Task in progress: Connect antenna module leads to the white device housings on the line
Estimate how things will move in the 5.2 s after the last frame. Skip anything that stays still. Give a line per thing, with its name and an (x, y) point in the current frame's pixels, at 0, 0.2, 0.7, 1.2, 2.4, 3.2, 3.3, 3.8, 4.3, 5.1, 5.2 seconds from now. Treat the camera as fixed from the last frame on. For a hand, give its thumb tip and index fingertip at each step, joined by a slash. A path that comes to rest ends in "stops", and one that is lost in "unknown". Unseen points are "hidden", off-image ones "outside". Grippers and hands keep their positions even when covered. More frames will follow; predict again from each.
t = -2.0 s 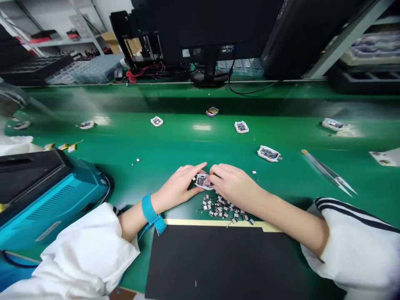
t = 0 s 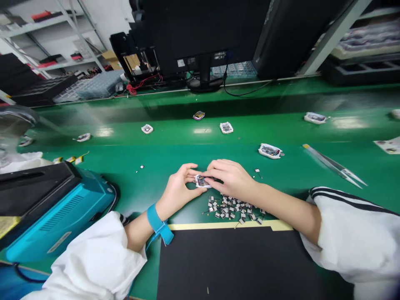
white device housing: (202, 182) (203, 182) (194, 183) hidden (155, 135) stops
white device housing: (147, 128) (147, 128) (147, 128) (147, 128) (198, 173) (202, 179) (202, 179) (198, 180) (196, 178) stops
left hand: (206, 189)/(198, 167) (206, 190)/(199, 168) (205, 191)/(199, 169) (199, 184)/(203, 169) (208, 197)/(214, 194) (197, 175)/(201, 173) (197, 177)/(201, 173) (200, 177)/(202, 174) stops
right hand: (206, 179)/(203, 177) (204, 178)/(204, 177) (199, 181)/(196, 182) (135, 137)/(138, 132) (207, 175)/(203, 167) (200, 182)/(194, 168) stops

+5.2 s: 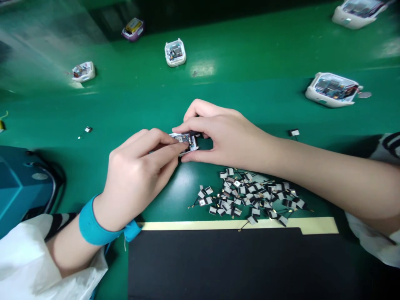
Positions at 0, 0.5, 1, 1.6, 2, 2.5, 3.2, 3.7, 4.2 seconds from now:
black pry stick: (203, 136) (204, 135) (234, 109) (203, 130) (206, 130) (206, 132) (205, 127) (211, 137) (211, 137)
left hand: (182, 154)/(188, 148) (181, 155)/(188, 149) (183, 153)/(187, 150) (180, 153)/(182, 154) (179, 153)/(181, 155) (179, 152)/(180, 156) (180, 153)/(188, 150) stops
right hand: (183, 158)/(176, 135) (183, 159)/(174, 134) (212, 119)/(199, 116) (188, 144)/(201, 144) (192, 141)/(208, 144) (193, 142)/(212, 146) (192, 138)/(192, 137) (194, 150)/(191, 148) (193, 150)/(194, 149)

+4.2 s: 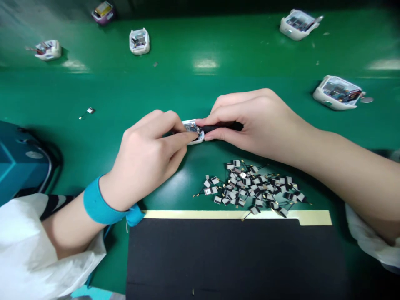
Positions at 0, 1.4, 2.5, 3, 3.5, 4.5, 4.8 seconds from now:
white device housing: (193, 132) (192, 132) (201, 144) (205, 145) (201, 145) (195, 143) (194, 140)
black pry stick: (224, 126) (211, 123) (242, 109) hidden hidden hidden hidden
small antenna module with lead: (190, 130) (188, 131) (199, 146) hidden hidden hidden hidden
left hand: (193, 141)/(197, 140) (191, 140)/(192, 143) (183, 167)/(197, 112) (200, 160)/(207, 109) (192, 163)/(193, 103) (192, 161)/(185, 121) (189, 158)/(184, 122)
right hand: (204, 138)/(204, 138) (202, 127)/(213, 136) (227, 111)/(225, 120) (217, 138)/(213, 140) (196, 135)/(193, 137) (191, 134)/(199, 140) (190, 133)/(198, 137)

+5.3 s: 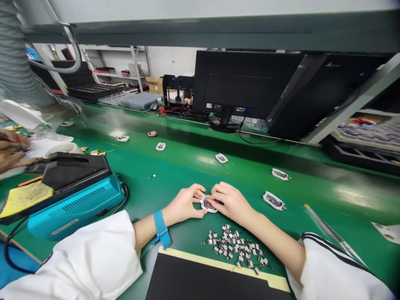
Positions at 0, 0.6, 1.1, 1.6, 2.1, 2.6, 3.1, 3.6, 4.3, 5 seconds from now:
white device housing: (209, 205) (207, 206) (169, 152) stops
white device housing: (161, 147) (161, 147) (161, 147) (160, 147) (218, 189) (222, 194) (221, 194) (207, 192) (196, 196) (197, 195)
black pry stick: hidden hidden hidden hidden (226, 185) hidden hidden hidden hidden (208, 194)
small antenna module with lead: hidden hidden hidden hidden hidden (211, 234) (198, 206) (191, 192) (193, 192) (196, 193)
left hand: (206, 213)/(206, 193) (207, 214)/(207, 196) (177, 163)/(178, 149) unknown
right hand: (209, 201)/(210, 201) (204, 203)/(206, 204) (179, 145)/(169, 144) (158, 147)/(159, 144) (212, 194)/(215, 185) (259, 251)/(254, 210) (228, 221)/(225, 195) (213, 200)/(211, 180) (203, 190)/(197, 190) (199, 203)/(194, 191)

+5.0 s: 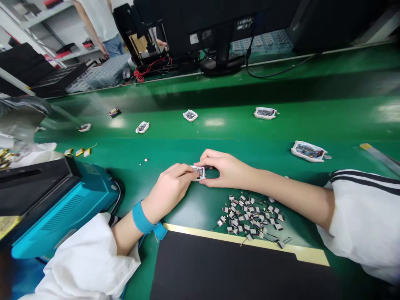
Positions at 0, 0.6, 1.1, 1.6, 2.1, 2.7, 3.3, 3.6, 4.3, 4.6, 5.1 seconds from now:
black pry stick: (211, 168) (210, 169) (210, 168) (209, 168) (209, 168) (209, 168) (217, 154) (232, 168) (232, 164) (218, 163) (209, 172)

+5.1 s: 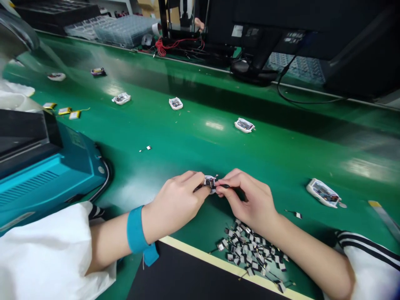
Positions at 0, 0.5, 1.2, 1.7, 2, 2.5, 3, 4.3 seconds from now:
white device housing: (210, 184) (209, 185) (208, 189) (208, 192) (207, 193) (206, 191) stops
black pry stick: (227, 187) (224, 186) hidden hidden hidden hidden hidden (205, 126)
left hand: (208, 191)/(209, 191) (207, 191)/(205, 193) (201, 198)/(217, 162) (210, 202)/(217, 162) (210, 205)/(212, 161) (210, 201)/(209, 163) (209, 199)/(205, 167) (212, 202)/(206, 164)
right hand: (221, 187)/(223, 190) (216, 186)/(221, 195) (212, 195)/(210, 187) (216, 190)/(213, 189) (208, 185)/(211, 188) (213, 182)/(208, 183) (208, 186)/(204, 185) (190, 138)/(189, 138)

